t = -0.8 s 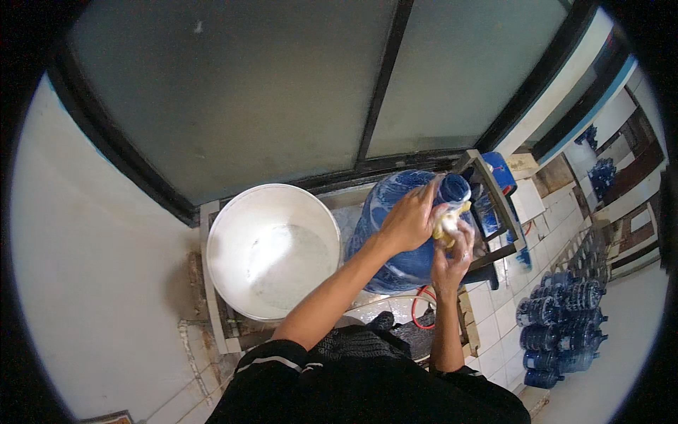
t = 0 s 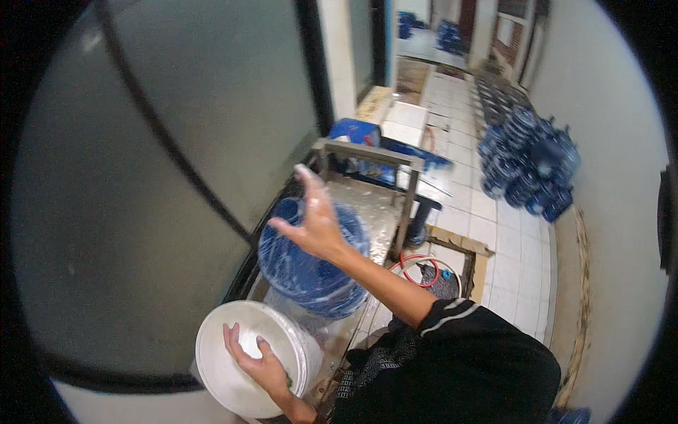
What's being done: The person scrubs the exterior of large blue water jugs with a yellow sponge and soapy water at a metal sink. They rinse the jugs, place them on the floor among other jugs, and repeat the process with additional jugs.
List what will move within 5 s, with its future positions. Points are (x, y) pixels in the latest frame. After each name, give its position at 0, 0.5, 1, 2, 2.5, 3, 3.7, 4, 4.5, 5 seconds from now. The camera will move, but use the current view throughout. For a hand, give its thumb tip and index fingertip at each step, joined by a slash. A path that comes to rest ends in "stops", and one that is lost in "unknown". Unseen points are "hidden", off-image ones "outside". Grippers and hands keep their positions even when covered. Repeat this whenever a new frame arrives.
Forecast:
soapy dark blue water jug: (315, 258) (396, 250) (536, 217) (545, 153) (543, 139) (547, 129) (539, 132) (535, 140) (535, 145) (536, 149)
yellow sponge: (315, 309) (310, 364) hidden hidden hidden hidden hidden hidden hidden hidden
left hand: (259, 343)/(237, 327) (362, 270)/(328, 255) (514, 238)/(512, 211) (559, 157)/(556, 149) (553, 142)/(549, 135) (553, 126)/(549, 122) (547, 130)/(544, 127) (543, 135)/(539, 132) (541, 139)/(536, 129) (559, 177)/(556, 170)
right hand: (279, 223)/(299, 176) (391, 239)/(395, 219) (526, 215)/(529, 206) (580, 199)/(581, 202) (571, 201)/(571, 204) (553, 150)/(555, 158) (551, 215)/(549, 226) (532, 205)/(527, 215) (523, 205)/(518, 216) (522, 226)/(516, 233)

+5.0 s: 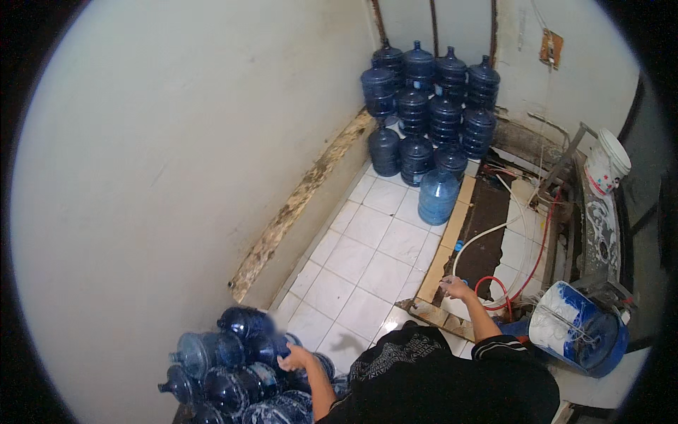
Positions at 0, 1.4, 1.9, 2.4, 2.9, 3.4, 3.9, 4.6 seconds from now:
light blue water jug: (439, 197) (439, 197) (440, 196) (433, 196) (473, 174) (531, 189) (584, 198) (622, 212)
left hand: (286, 346)/(278, 360) (427, 169)/(425, 162) (438, 188)/(444, 178) (435, 184)/(442, 181) (489, 146)/(492, 141) (550, 131)/(550, 126) (607, 152)/(608, 146) (648, 185)/(648, 182)
right hand: (439, 284)/(442, 282) (468, 208)/(470, 209) (468, 210)/(468, 214) (429, 235)/(426, 242) (469, 234)/(469, 239) (525, 224)/(526, 233) (581, 218)/(580, 227) (629, 225)/(624, 240)

